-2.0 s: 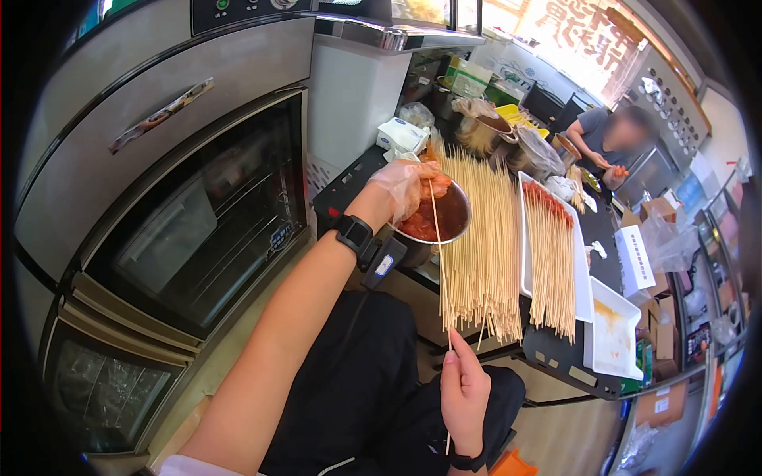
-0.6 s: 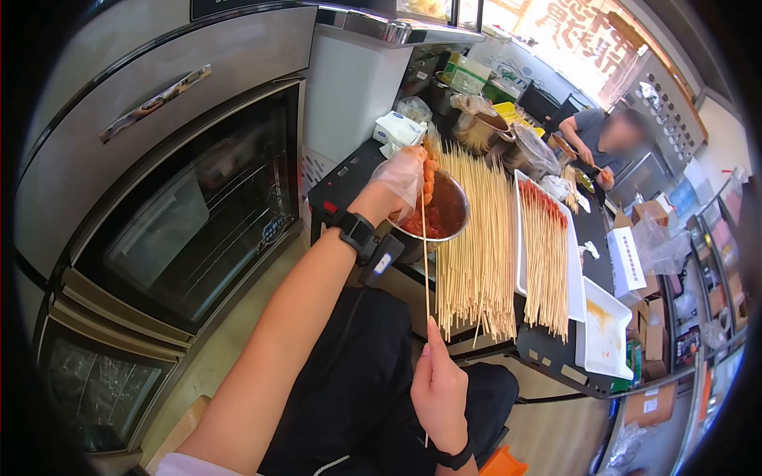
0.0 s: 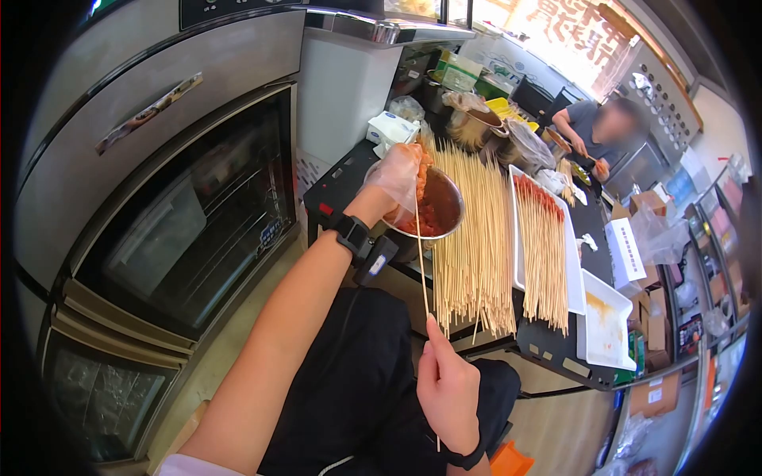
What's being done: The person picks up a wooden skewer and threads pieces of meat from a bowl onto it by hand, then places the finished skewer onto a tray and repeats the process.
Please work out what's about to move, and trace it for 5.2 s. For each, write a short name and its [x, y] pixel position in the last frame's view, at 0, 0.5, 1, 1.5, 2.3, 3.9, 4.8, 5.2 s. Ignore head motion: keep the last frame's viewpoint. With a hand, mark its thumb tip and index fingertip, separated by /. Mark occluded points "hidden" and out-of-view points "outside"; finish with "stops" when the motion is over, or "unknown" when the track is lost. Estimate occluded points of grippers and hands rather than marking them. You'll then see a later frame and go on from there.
wooden skewer: [426, 303] [436, 296] [432, 287] [431, 291] [442, 296] [540, 245] hidden hidden
wooden skewer: hidden hidden hidden hidden hidden hidden [522, 238] [554, 253]
piece of red marinated meat: [420, 158] [425, 157] [419, 154] [416, 152] [419, 155] [532, 190] hidden hidden
piece of red marinated meat: hidden hidden hidden hidden hidden hidden [426, 194] [424, 179]
left hand: [416, 156]/[422, 168] [431, 149]/[437, 162] [425, 141]/[430, 150] [421, 142]/[429, 152] [425, 144]/[432, 154] [404, 218]/[400, 205] [429, 201]/[428, 200] [423, 168]/[431, 167]
right hand: [427, 353]/[438, 315] [435, 330]/[443, 297] [432, 330]/[440, 297] [431, 344]/[440, 309] [447, 343]/[453, 313] [532, 242]/[535, 234] [518, 248]/[520, 249] [509, 302]/[499, 279]

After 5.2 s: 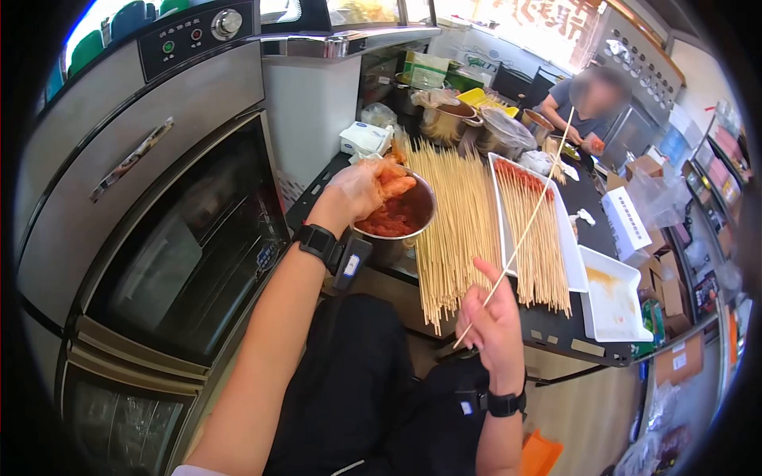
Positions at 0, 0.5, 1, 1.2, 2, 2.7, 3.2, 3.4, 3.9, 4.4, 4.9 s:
wooden skewer: [525, 232] [445, 284] [429, 295] [426, 301] [422, 304] [415, 284] [406, 284] [410, 285] [530, 260] [555, 237] hidden
piece of red marinated meat: [393, 181] [384, 176] [382, 165] [379, 166] [381, 165] [391, 159] [379, 155] [381, 156] [523, 168] [540, 185] hidden
left hand: [389, 170]/[398, 168] [370, 139]/[399, 158] [380, 155]/[395, 158] [378, 155]/[391, 156] [383, 154]/[395, 161] [392, 152]/[400, 161] [384, 146]/[392, 156] [385, 147]/[392, 159] [405, 161]/[411, 187] [411, 207]/[400, 212] [407, 222]/[396, 223]
right hand: [483, 290]/[472, 267] [452, 318]/[444, 298] [442, 353]/[440, 329] [442, 359]/[439, 333] [431, 349]/[433, 324] [423, 317]/[422, 296] [415, 329]/[416, 302] [417, 326]/[418, 302] [525, 286]/[529, 265] [552, 254]/[553, 248] [471, 254]/[473, 252]

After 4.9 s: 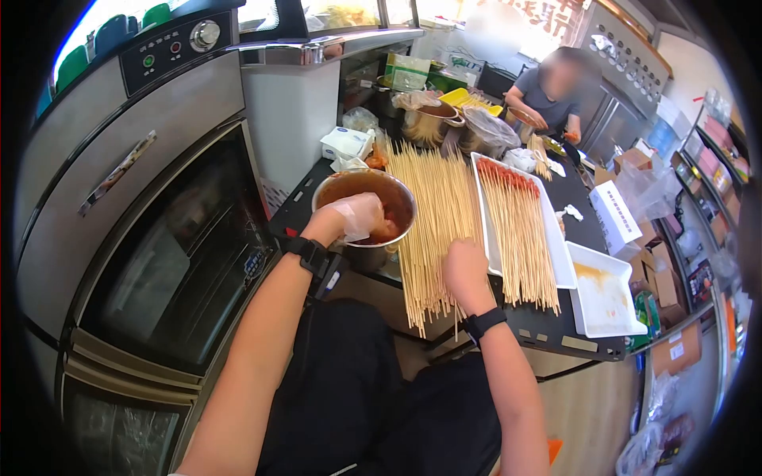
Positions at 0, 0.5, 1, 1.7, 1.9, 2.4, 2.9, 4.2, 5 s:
wooden skewer: hidden [472, 210] [415, 264] [378, 323] [388, 328] [427, 325] [431, 325] [420, 339] [415, 333]
piece of red marinated meat: hidden [360, 163] [354, 158] [387, 190] [391, 193] [380, 193] [383, 190] stops
left hand: [387, 226]/[377, 227] [367, 157]/[376, 181] [352, 146]/[364, 164] [388, 191]/[392, 201] [386, 206]/[396, 201] [388, 213]/[394, 207] [386, 183]/[395, 185] [384, 176]/[391, 183] [379, 162]/[389, 173]
right hand: [454, 255]/[456, 253] [489, 273]/[486, 278] [470, 371]/[463, 372] [390, 283]/[393, 272] [389, 245]/[386, 250] [403, 259]/[393, 261] [406, 258]/[397, 260] [400, 251]/[403, 265] [397, 253]/[400, 259]

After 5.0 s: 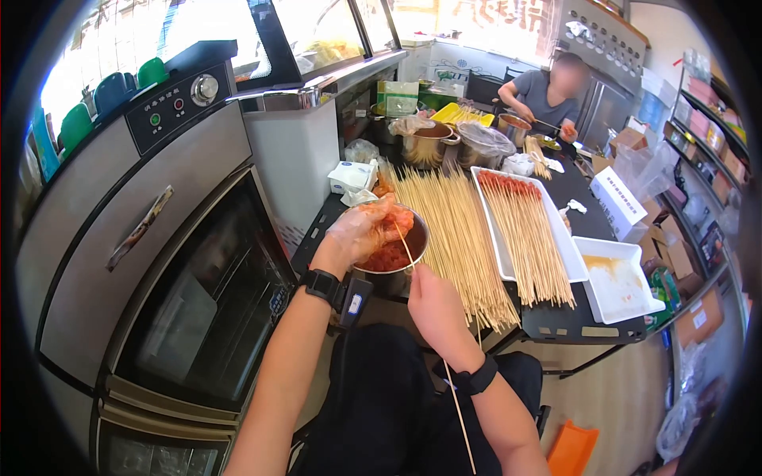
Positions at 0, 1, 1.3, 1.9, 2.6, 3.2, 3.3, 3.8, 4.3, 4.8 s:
wooden skewer: [441, 345] [445, 344] [453, 335] [452, 334] [435, 334] [458, 311] [460, 312] [444, 314] [533, 263] [525, 247]
piece of red marinated meat: [394, 215] [396, 226] [400, 222] [407, 221] [415, 221] [397, 211] [399, 212] [398, 213] [515, 189] [511, 190]
left hand: [387, 194]/[397, 203] [388, 208]/[409, 213] [398, 202]/[415, 217] [402, 203]/[418, 219] [416, 207]/[429, 225] [390, 195]/[409, 208] [393, 193]/[411, 209] [395, 195]/[413, 210] [399, 215]/[404, 217] [400, 245]/[398, 243]
right hand: [415, 275]/[418, 281] [421, 286]/[422, 286] [429, 283]/[430, 286] [430, 283]/[432, 286] [416, 278]/[421, 274] [465, 325]/[464, 317] [465, 326]/[464, 317] [449, 330]/[448, 319] [528, 273]/[528, 261] [518, 257]/[519, 252]

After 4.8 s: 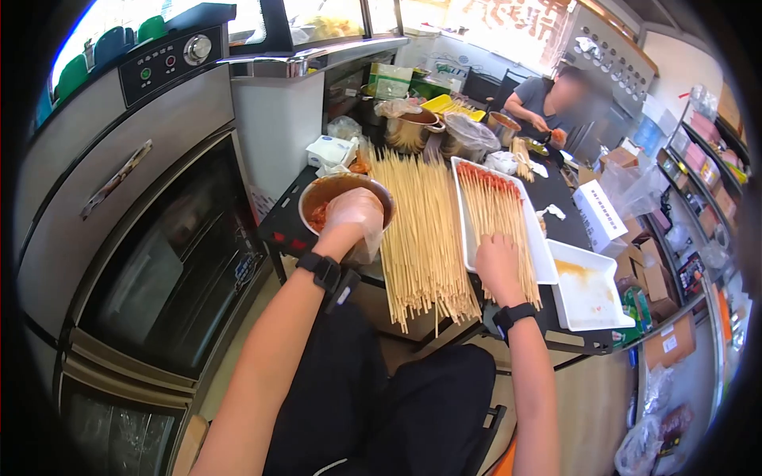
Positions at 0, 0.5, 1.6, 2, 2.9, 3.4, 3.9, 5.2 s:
wooden skewer: hidden hidden [415, 245] [405, 285] [407, 307] [404, 308] [393, 309] [501, 230]
piece of red marinated meat: hidden hidden [340, 170] [349, 177] [359, 189] [355, 186] [352, 181] [484, 177]
left hand: [366, 222]/[365, 220] [343, 228]/[339, 224] [336, 158]/[350, 179] [350, 172]/[359, 180] [358, 179]/[364, 186] [354, 176]/[361, 181] [355, 181]/[362, 182] [361, 214]/[361, 212]
right hand: [487, 250]/[488, 245] [426, 254]/[429, 254] [490, 326]/[480, 319] [433, 338]/[423, 321] [388, 266]/[383, 254] [386, 269]/[381, 255] [378, 260]/[376, 250] [497, 235]/[499, 226]

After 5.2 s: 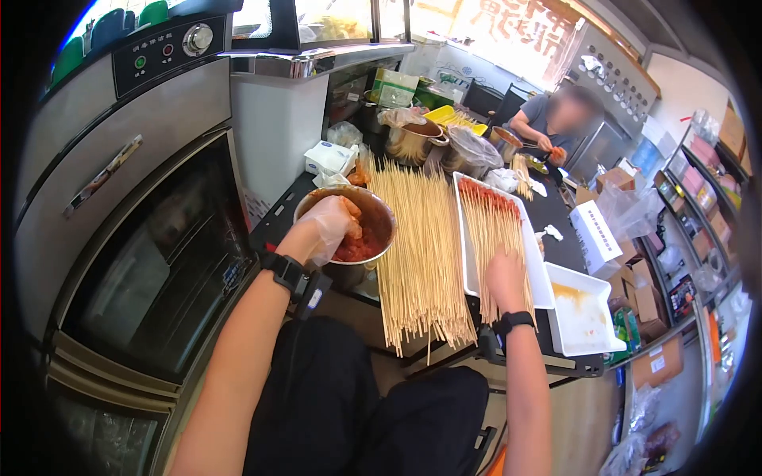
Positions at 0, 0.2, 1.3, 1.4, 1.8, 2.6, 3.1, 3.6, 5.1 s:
wooden skewer: hidden hidden [476, 253] [453, 281] [452, 270] [403, 323] [397, 327] [391, 328] [360, 320]
left hand: [359, 231]/[360, 228] [360, 249]/[355, 244] [359, 204]/[367, 202] [362, 205]/[368, 203] [358, 200]/[367, 201] [352, 194]/[363, 207] [354, 188]/[364, 192] [352, 191]/[361, 192] [347, 186]/[357, 192]
right hand: [497, 258]/[499, 248] [454, 256]/[457, 250] [446, 287]/[438, 269] [443, 293]/[434, 276] [436, 308]/[429, 287] [409, 320]/[401, 300] [396, 329]/[386, 310] [391, 330]/[381, 311] [356, 323]/[360, 299]

